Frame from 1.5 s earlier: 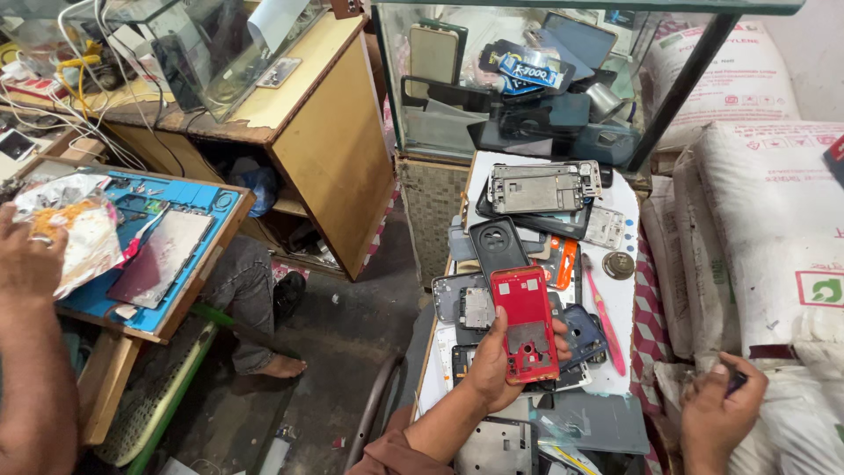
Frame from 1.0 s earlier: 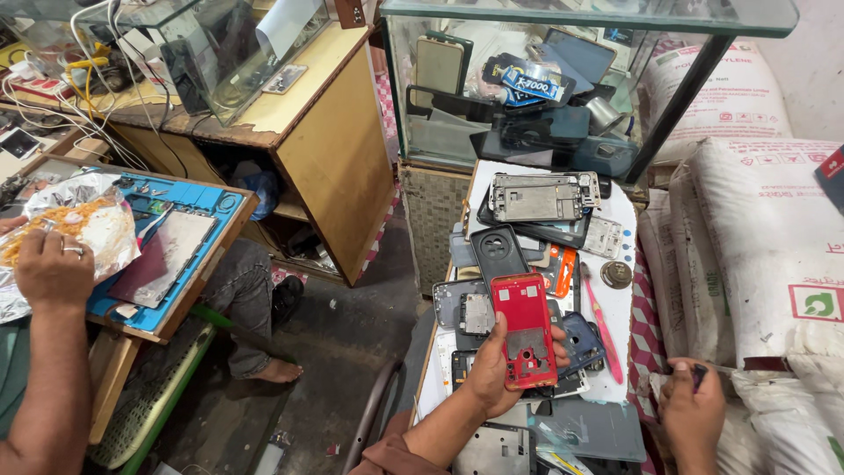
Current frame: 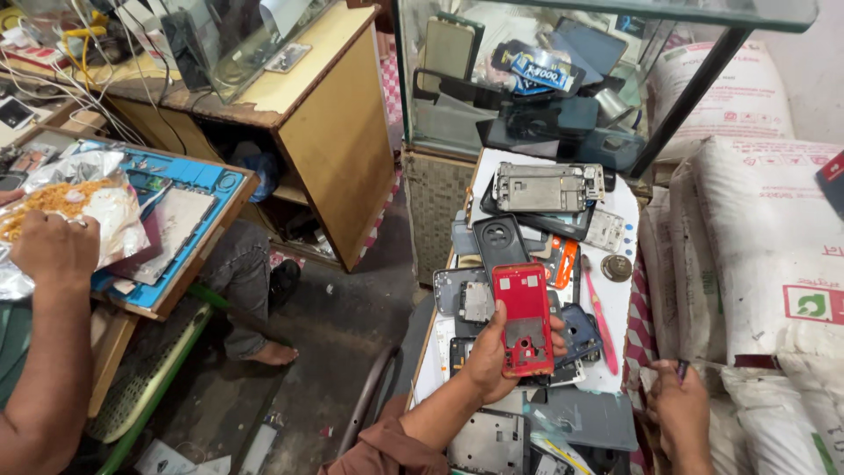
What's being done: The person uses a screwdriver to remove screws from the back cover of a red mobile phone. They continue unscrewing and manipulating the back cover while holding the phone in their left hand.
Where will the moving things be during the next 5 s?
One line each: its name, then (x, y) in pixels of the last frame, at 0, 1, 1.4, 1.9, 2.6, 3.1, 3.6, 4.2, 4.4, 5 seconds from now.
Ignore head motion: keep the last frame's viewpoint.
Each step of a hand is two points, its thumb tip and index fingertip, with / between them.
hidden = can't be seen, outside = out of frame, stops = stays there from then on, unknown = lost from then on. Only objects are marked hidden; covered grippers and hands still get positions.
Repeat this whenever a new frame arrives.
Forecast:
pink and black screwdriver: (681, 371) (714, 382) (640, 383) (552, 367) (553, 382) (563, 386) (557, 388) (561, 391) (560, 391) (558, 385)
left hand: (496, 301)/(549, 315) (490, 302)/(544, 311) (488, 302)/(552, 308) (485, 302)/(543, 297) (488, 302)/(550, 307) (480, 298)/(550, 314) (484, 301)/(550, 314) (476, 300)/(546, 315) stops
right hand: (663, 368)/(653, 369) (716, 380)/(706, 375) (625, 377)/(625, 355) (538, 365)/(547, 339) (542, 371)/(545, 355) (551, 370)/(553, 357) (547, 374)/(546, 363) (551, 373)/(548, 360) (550, 374)/(549, 362) (545, 367)/(547, 356)

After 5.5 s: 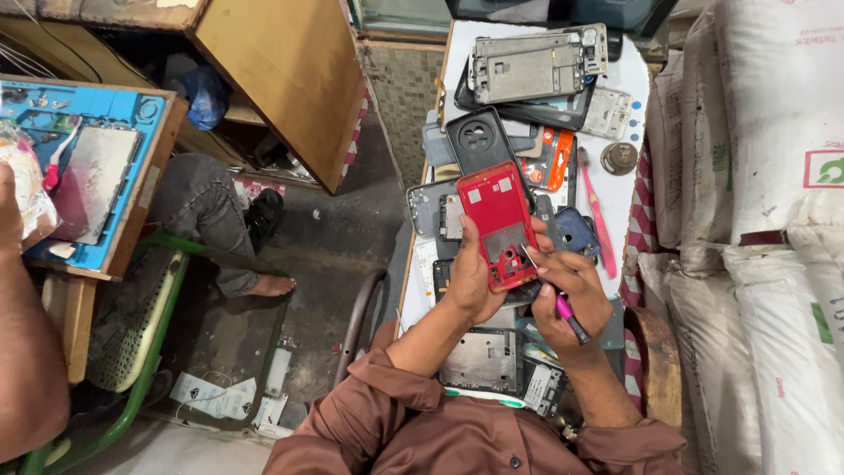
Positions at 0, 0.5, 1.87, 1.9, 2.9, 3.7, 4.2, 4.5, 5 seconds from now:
red phone back cover: (500, 227) (508, 230) (502, 226) (501, 228) (511, 225) (521, 213) (528, 202) (522, 199) (514, 215)
pink and black screwdriver: (558, 298) (549, 306) (557, 298) (556, 299) (561, 273) hidden hidden hidden (554, 281)
left hand: (457, 216)/(533, 222) (462, 216)/(541, 224) (458, 211)/(536, 217) (458, 211)/(535, 216) (467, 208)/(539, 221) (485, 216)/(538, 211) (490, 200)/(530, 193) (489, 197)/(532, 197) (472, 198)/(551, 216)
right hand: (545, 279)/(546, 268) (533, 284)/(539, 275) (540, 271)/(545, 262) (540, 271)/(545, 262) (554, 263)/(557, 254) (542, 241)/(545, 231) unknown

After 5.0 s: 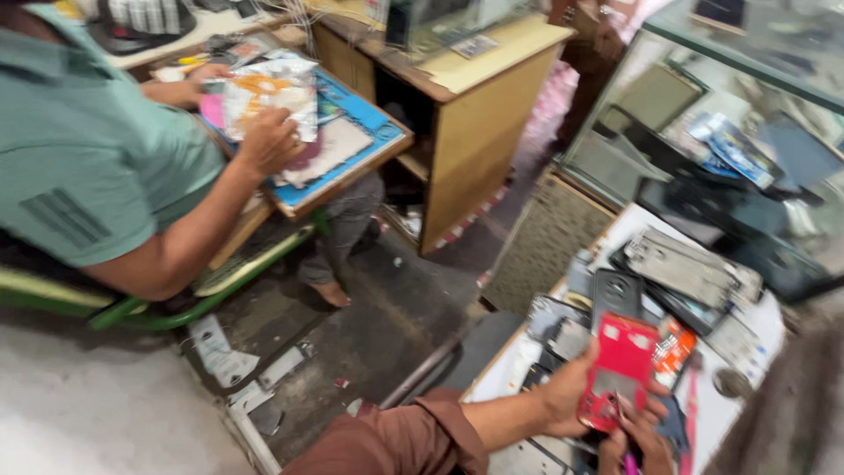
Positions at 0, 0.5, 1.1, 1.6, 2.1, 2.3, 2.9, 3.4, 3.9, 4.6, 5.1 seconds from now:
pink and black screwdriver: (628, 455) (634, 453) (627, 449) (639, 425) (631, 465) (631, 462) (645, 463) (647, 473) (636, 469) (637, 474) outside
left hand: (590, 338)/(651, 395) (588, 330)/(650, 382) (591, 331)/(653, 388) (583, 354)/(643, 400) (599, 347)/(657, 389) (596, 343)/(656, 392) (593, 345)/(655, 397) (592, 354)/(649, 400) (603, 356)/(649, 375) stops
right hand: (630, 422)/(643, 412) (623, 431)/(634, 421) (617, 433)/(626, 424) (553, 400)/(559, 388) (616, 439)/(631, 427) (617, 434)/(625, 422) (630, 437)/(641, 427) (630, 445)/(645, 436) (621, 442)/(639, 437) stops

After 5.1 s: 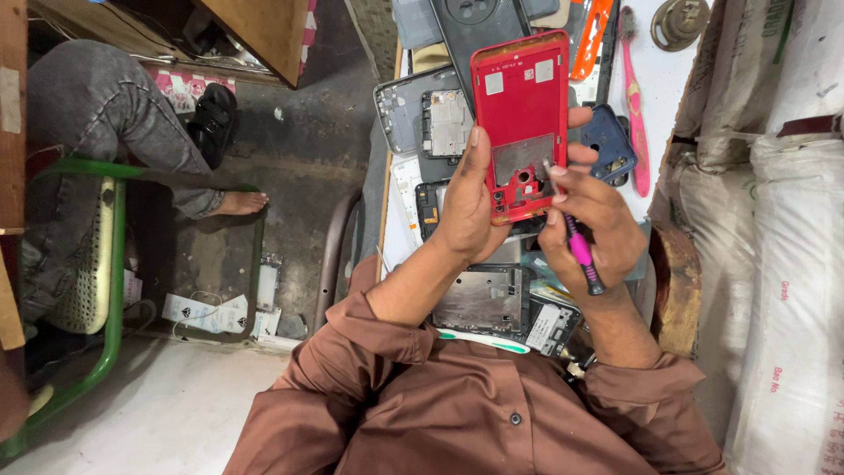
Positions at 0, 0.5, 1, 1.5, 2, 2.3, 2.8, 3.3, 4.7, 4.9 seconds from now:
left hand: (469, 125)/(548, 104) (469, 126)/(551, 104) (468, 121)/(559, 107) (468, 124)/(553, 109) (464, 126)/(552, 107) (463, 127)/(552, 111) (464, 129)/(557, 116) stops

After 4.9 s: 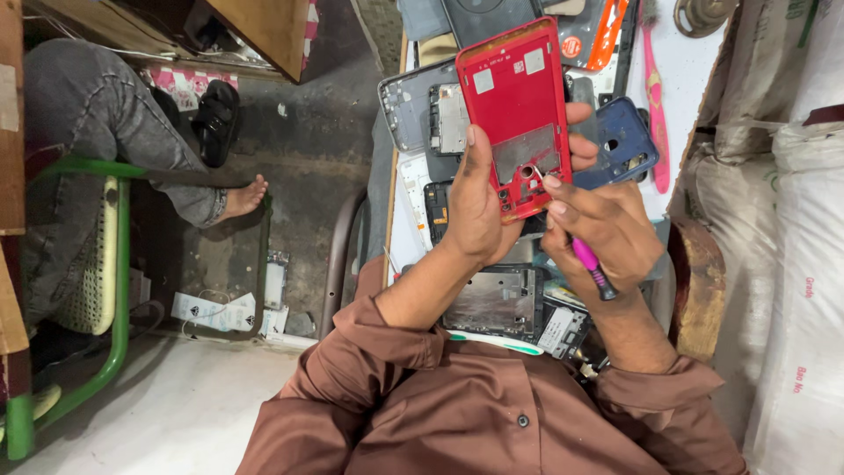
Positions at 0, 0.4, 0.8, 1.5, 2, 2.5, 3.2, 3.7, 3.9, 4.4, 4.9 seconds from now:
red phone back cover: (517, 117) (522, 118) (525, 119) (526, 125) (533, 127) (535, 129) (537, 132) (538, 131) (533, 133) (530, 131) (529, 124)
pink and black screwdriver: (578, 239) (596, 236) (599, 235) (586, 249) (597, 239) (608, 235) (607, 235) (605, 233) (590, 244) stops
left hand: (462, 128)/(564, 116) (467, 130)/(564, 116) (471, 131)/(565, 121) (470, 135)/(568, 122) (474, 137)/(570, 126) (475, 135)/(573, 120) (475, 137)/(575, 124) (478, 137)/(573, 130) (475, 134)/(570, 126) stops
right hand: (553, 216)/(557, 205) (567, 209)/(577, 197) (571, 208)/(580, 193) (559, 216)/(569, 216) (572, 210)/(583, 204) (582, 202)/(591, 197) (577, 202)/(586, 194) (583, 200)/(589, 192) (564, 209)/(569, 208) stops

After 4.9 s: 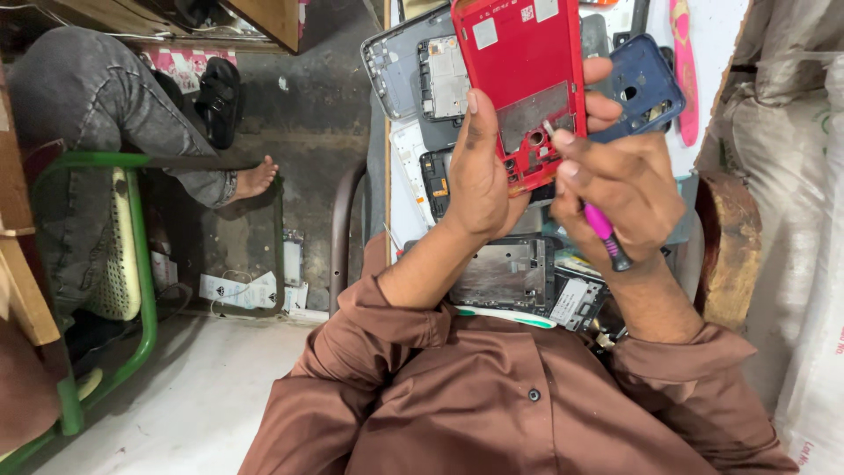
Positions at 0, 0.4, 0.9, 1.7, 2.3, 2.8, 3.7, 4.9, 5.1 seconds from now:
red phone back cover: (521, 82) (520, 84) (523, 84) (522, 88) (521, 87) (525, 88) (529, 111) (540, 91) (560, 82)
pink and black screwdriver: (589, 207) (584, 208) (592, 207) (585, 216) (595, 198) (603, 199) (599, 211) (606, 186) (600, 197)
left hand: (463, 94)/(565, 79) (461, 94)/(567, 71) (465, 100)/(571, 75) (464, 100)/(567, 76) (463, 100)/(559, 74) (464, 102)/(561, 77) (467, 103)/(545, 63) (489, 79)/(530, 42) (507, 125)/(557, 64)
right hand: (558, 171)/(567, 166) (561, 170)/(566, 173) (568, 172)/(575, 169) (556, 187)/(559, 181) (569, 167)/(576, 161) (577, 161)/(588, 157) (566, 183)/(573, 171) (580, 144)/(588, 129) (578, 159)/(584, 150)

